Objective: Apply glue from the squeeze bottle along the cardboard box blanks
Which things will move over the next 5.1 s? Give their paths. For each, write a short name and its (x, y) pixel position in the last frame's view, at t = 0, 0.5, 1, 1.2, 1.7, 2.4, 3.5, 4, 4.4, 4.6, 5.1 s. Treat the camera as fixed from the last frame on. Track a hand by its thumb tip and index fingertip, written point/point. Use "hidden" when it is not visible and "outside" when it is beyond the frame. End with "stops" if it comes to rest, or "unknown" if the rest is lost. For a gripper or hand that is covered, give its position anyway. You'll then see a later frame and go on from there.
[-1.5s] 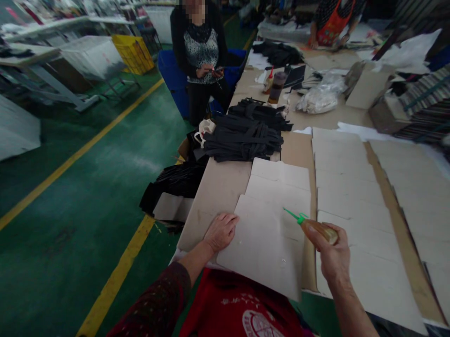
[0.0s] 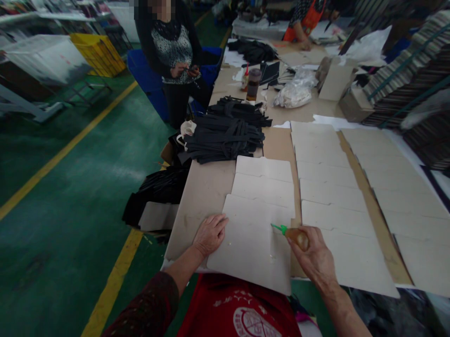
amber glue squeeze bottle with green nozzle: (296, 236) (310, 218) (303, 206) (303, 203) (301, 205) (264, 192) (270, 188) (293, 177) (316, 183) (312, 182) (299, 174)
right hand: (291, 238)/(297, 231) (303, 216)/(315, 215) (296, 204)/(306, 201) (299, 204)/(306, 200) (295, 206)/(302, 201) (260, 194)/(266, 187) (264, 188)/(271, 185) (288, 177)/(295, 176) (310, 179)/(316, 181) (308, 179)/(315, 180) (293, 173)/(300, 171)

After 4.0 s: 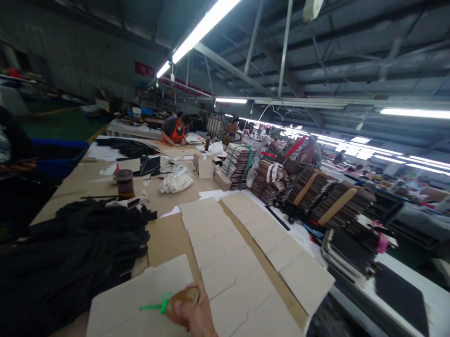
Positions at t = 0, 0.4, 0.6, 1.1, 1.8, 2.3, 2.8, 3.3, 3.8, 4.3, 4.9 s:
amber glue squeeze bottle with green nozzle: (181, 301) (209, 285) (208, 282) (195, 279) (193, 278) (153, 304) (141, 311) (143, 305) (192, 291) outside outside
right hand: (174, 309)/(186, 294) (201, 288)/(211, 279) (203, 284)/(212, 275) (187, 285)/(196, 272) (186, 285)/(195, 271) (143, 315)/(155, 293) (134, 320)/(141, 303) (139, 312)/(143, 299) (190, 287)/(198, 279) outside outside

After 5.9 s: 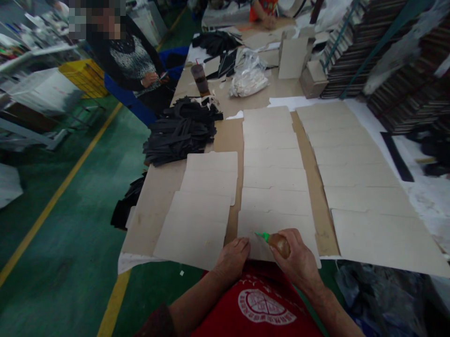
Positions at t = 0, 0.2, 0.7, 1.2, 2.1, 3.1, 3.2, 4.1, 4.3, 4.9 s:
amber glue squeeze bottle with green nozzle: (278, 242) (275, 244) (305, 237) (332, 260) (326, 255) (325, 219) (328, 218) (328, 216) (301, 215) (274, 212)
left hand: (245, 258)/(250, 246) (245, 256)/(251, 246) (244, 255)/(250, 247) (242, 255)/(250, 245) (242, 254)/(250, 244) (239, 225)/(244, 219) stops
right hand: (275, 246)/(277, 237) (273, 247)/(275, 237) (298, 236)/(307, 231) (324, 260)/(333, 254) (319, 256)/(326, 249) (318, 220)/(325, 213) (321, 219)/(327, 213) (321, 215)/(330, 210) (294, 216)/(302, 209) (269, 214)/(275, 207)

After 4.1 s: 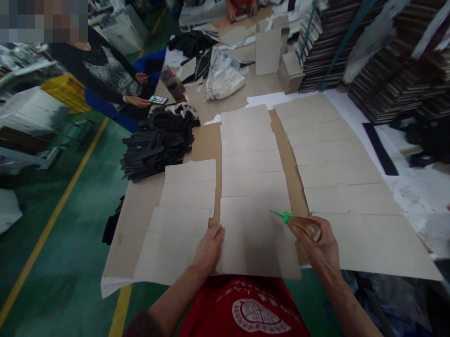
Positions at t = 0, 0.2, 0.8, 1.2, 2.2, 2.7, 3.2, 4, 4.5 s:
amber glue squeeze bottle with green nozzle: (304, 226) (275, 227) (247, 226) (240, 223) (297, 196) (293, 191) (289, 192) (248, 192) (248, 191)
left hand: (220, 239)/(226, 230) (219, 240)/(226, 230) (221, 239)/(227, 230) (221, 240)/(229, 231) (221, 207)/(229, 201) (221, 205)/(228, 202) stops
right hand: (295, 226)/(306, 219) (268, 230)/(277, 219) (242, 229)/(249, 220) (237, 227)/(240, 218) (288, 196)/(300, 190) (287, 193)/(294, 187) (282, 193)/(292, 186) (244, 195)/(248, 188) (244, 193)/(247, 187)

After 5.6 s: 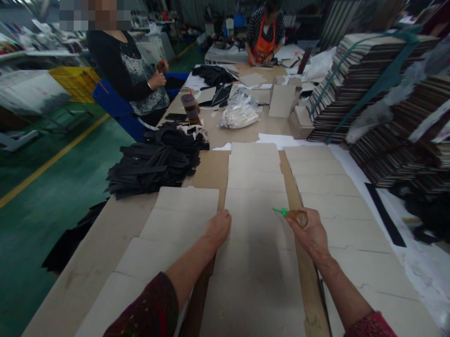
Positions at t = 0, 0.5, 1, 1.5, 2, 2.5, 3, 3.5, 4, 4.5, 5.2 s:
amber glue squeeze bottle with green nozzle: (297, 217) (297, 218) (279, 214) (258, 209) (253, 206) (285, 200) (293, 189) (293, 185) (296, 182) (270, 183) (252, 182)
left hand: (226, 221)/(229, 222) (226, 221)/(229, 221) (226, 221)/(230, 220) (226, 221)/(230, 219) (227, 221)/(231, 219) (225, 214)/(229, 212) (228, 195)/(231, 196) stops
right hand: (289, 218)/(298, 211) (291, 219)/(297, 213) (273, 216)/(281, 207) (255, 212)/(259, 204) (251, 209)/(252, 202) (279, 199)/(288, 196) (286, 189)/(295, 185) (289, 187)/(293, 182) (288, 182)/(296, 178) (265, 184)/(272, 179) (248, 184)/(251, 178)

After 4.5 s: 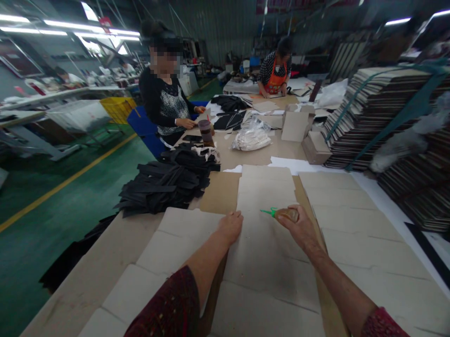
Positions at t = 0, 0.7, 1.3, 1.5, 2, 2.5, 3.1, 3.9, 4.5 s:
amber glue squeeze bottle with green nozzle: (286, 215) (265, 212) (293, 204) (312, 201) (300, 192) (300, 190) (288, 186) (259, 186) (273, 180)
left hand: (236, 223)/(243, 221) (239, 222)/(243, 222) (237, 218)/(243, 214) (235, 221)/(241, 217) (234, 231)/(244, 209) (234, 233)/(244, 210) (239, 203)/(244, 203) stops
right hand: (280, 215)/(288, 209) (260, 214)/(264, 207) (284, 202)/(296, 199) (303, 199)/(315, 197) (294, 194)/(301, 189) (297, 193)/(300, 188) (281, 187)/(289, 182) (256, 189)/(259, 183) unknown

